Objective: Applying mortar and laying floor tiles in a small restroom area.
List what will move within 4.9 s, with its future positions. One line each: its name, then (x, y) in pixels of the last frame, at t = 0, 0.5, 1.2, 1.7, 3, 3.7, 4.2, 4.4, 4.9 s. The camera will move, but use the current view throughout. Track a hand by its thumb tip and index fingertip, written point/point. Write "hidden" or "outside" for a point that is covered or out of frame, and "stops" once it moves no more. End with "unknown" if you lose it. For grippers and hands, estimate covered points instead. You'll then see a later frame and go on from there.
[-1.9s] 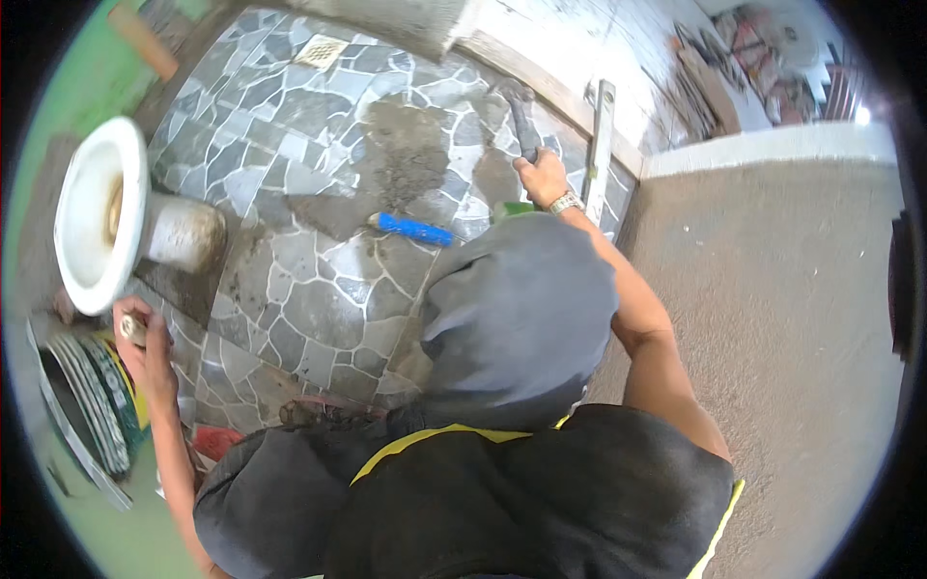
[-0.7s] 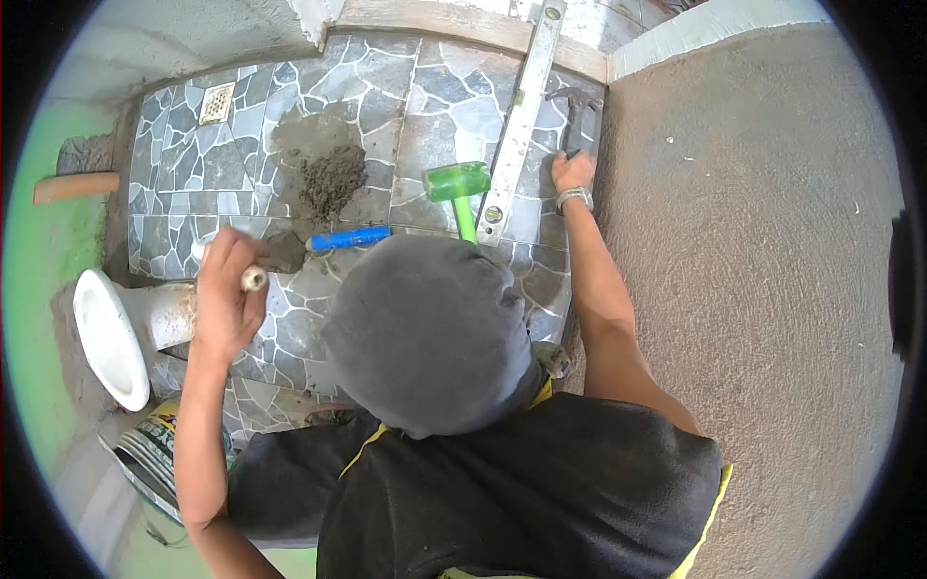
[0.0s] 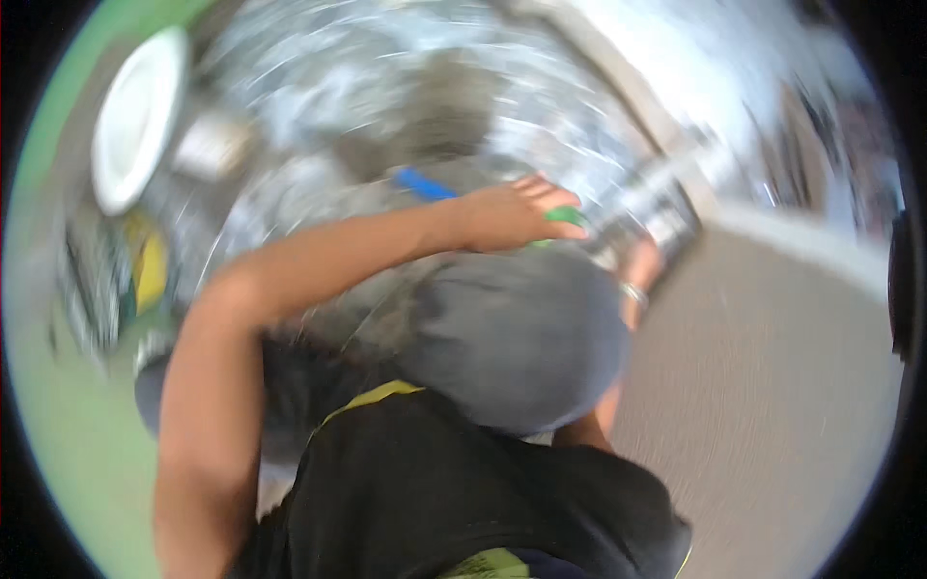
long cut tile strip with grey stone pattern: (78, 301) (78, 301) (82, 388) (116, 371) (181, 220) (180, 208) (185, 202) (190, 201) (179, 214)
left hand: (537, 228)/(572, 233) (156, 269)/(156, 259) (61, 297)/(52, 285) (201, 288)/(169, 270) (191, 141)/(171, 171) (205, 143)/(180, 164) (195, 149)/(192, 167) (203, 149)/(198, 156) (204, 182)/(198, 178)
right hand: (624, 216)/(616, 218) (647, 211)/(642, 219) outside (309, 131)/(306, 117) (252, 198)/(240, 182) (260, 209)/(247, 194) (261, 203)/(249, 188) (262, 204)/(250, 189) (257, 218)/(235, 203)

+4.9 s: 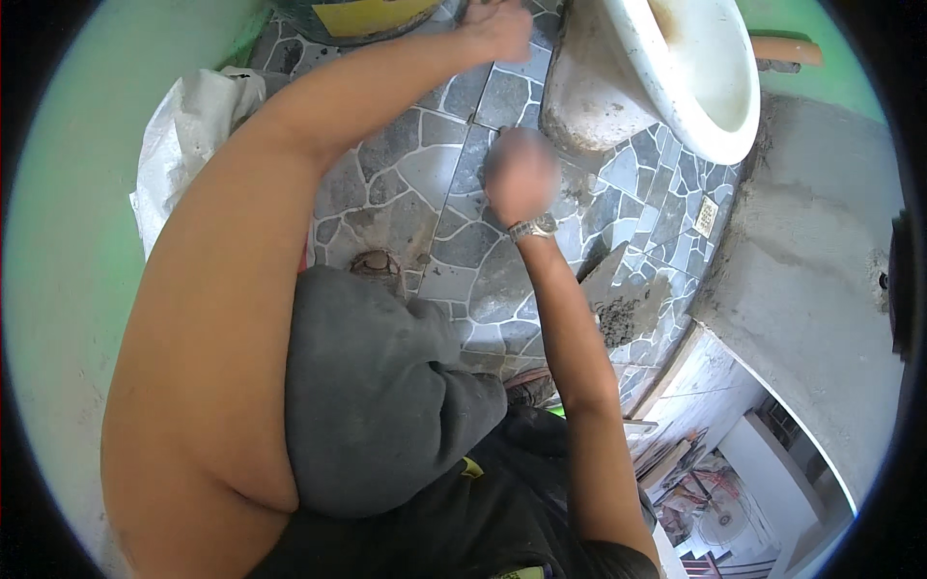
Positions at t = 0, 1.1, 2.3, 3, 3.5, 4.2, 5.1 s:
left hand: (509, 48)/(505, 30) (549, 14)/outside (558, 33)/(547, 20) (535, 36)/(545, 2) (543, 34)/outside (541, 38)/(537, 11) (524, 32)/(536, 1)

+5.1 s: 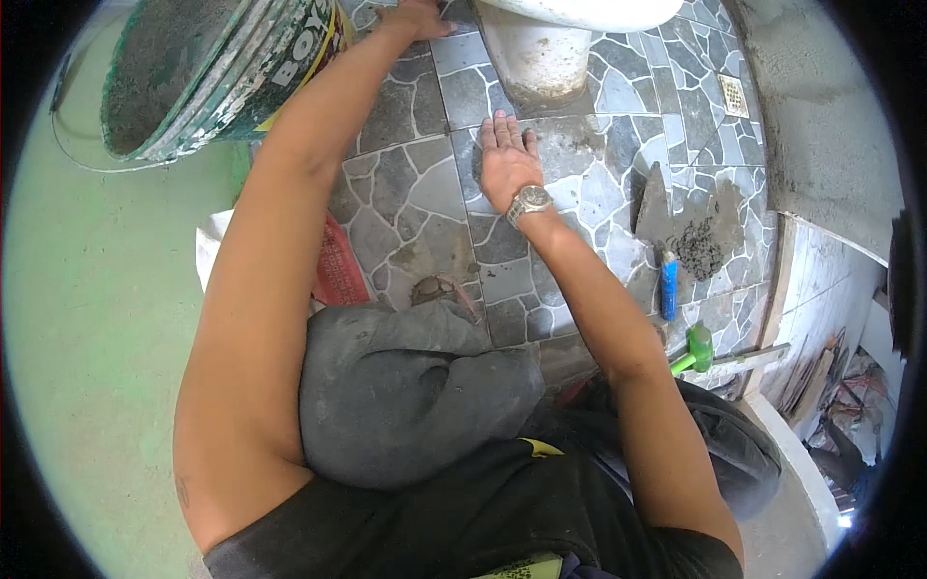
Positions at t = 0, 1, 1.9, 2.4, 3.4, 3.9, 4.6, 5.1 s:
long cut tile strip with grey stone pattern: (458, 48) (465, 48) (467, 47) (431, 46) (297, 108) outside outside outside
left hand: (454, 29)/outside (453, 29)/(436, 6) (452, 25)/outside (431, 4)/(413, 3) (293, 124)/(272, 111) unknown
right hand: (492, 148)/(494, 116) (484, 161)/(489, 116) (514, 124)/(525, 112) (437, 105)/(450, 94) (706, 238)/(704, 224) (738, 205)/(735, 190) (755, 115)/(791, 56) outside

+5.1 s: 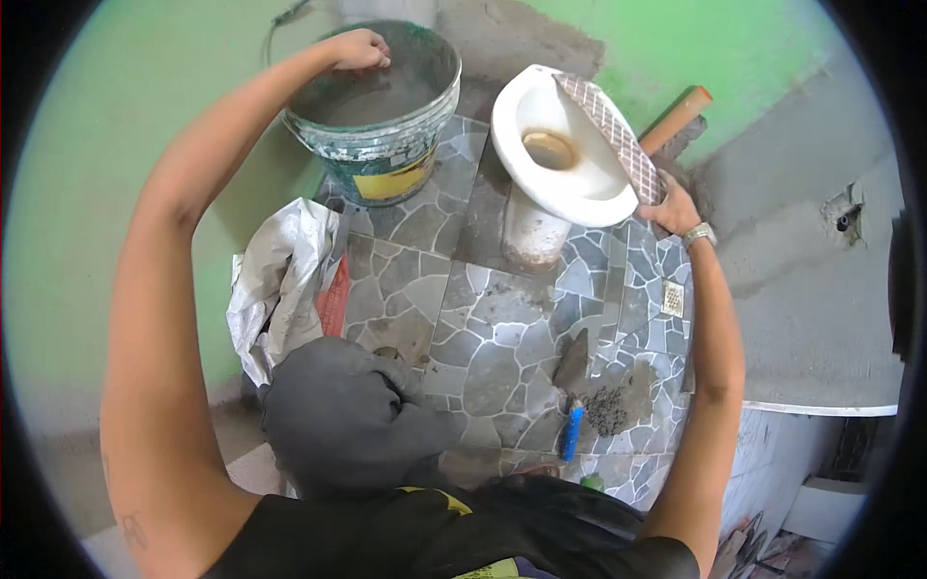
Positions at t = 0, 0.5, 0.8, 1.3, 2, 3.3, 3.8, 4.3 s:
long cut tile strip with grey stone pattern: (611, 127) (639, 183) (641, 184) (627, 146) stops
blue-handled trowel: (575, 397) (575, 397) (575, 397) (575, 397) (575, 397) (575, 397) (621, 427) (639, 457)
small blue scoop: hidden hidden hidden hidden (470, 225) (394, 80) (291, 51) hidden
left hand: (383, 57)/(383, 50) (401, 117)/(399, 112) (403, 120)/(403, 114) (380, 25)/(385, 32) (482, 216)/(482, 213) (416, 123)/(425, 99) (307, 64)/(304, 51) unknown
right hand: (637, 206)/(658, 164) (632, 210)/(653, 170) (655, 201)/(684, 173) (683, 358)/(696, 339) (626, 458)/(644, 418) (632, 424)/(637, 418) (608, 440)/(617, 438) (624, 468)/(636, 465)

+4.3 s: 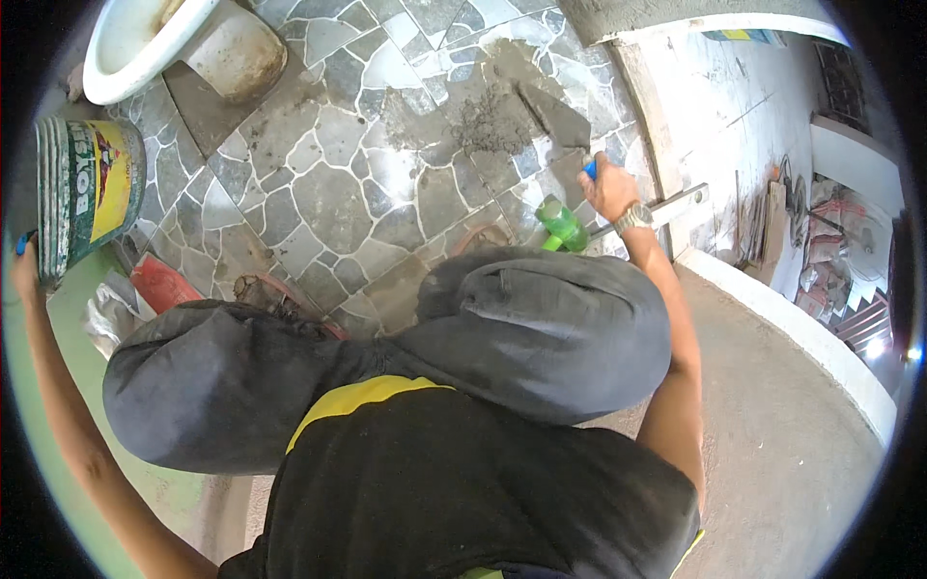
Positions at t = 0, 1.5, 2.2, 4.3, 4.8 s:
blue-handled trowel: (582, 153) (447, 135) (169, 51) (219, 159) (547, 175)
right hand: (578, 173)/(593, 161) (471, 133)/(475, 135) (171, 67)/(185, 62) (254, 149)/(255, 122) (546, 184)/(564, 178)

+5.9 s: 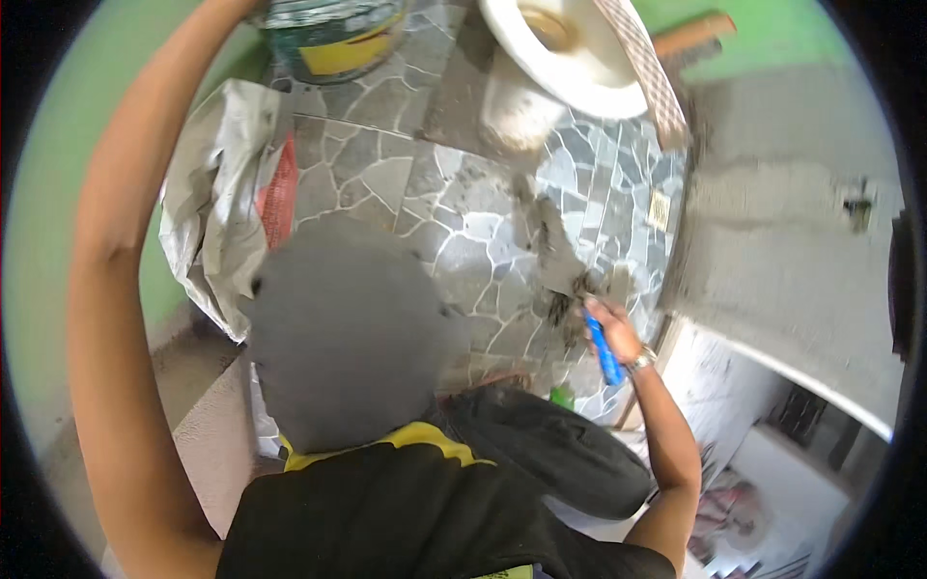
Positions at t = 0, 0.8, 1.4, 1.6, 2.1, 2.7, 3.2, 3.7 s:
blue-handled trowel: (581, 297) (471, 31) (476, 33) (478, 27) (481, 26) (467, 28) (468, 39) (475, 48)
right hand: (588, 294)/(579, 310) (453, 43)/(477, 43) (449, 44)/(474, 43) (447, 36)/(476, 37) (460, 34)/(476, 41) (448, 41)/(461, 44) (443, 56)/(472, 47) (455, 60)/(473, 61)

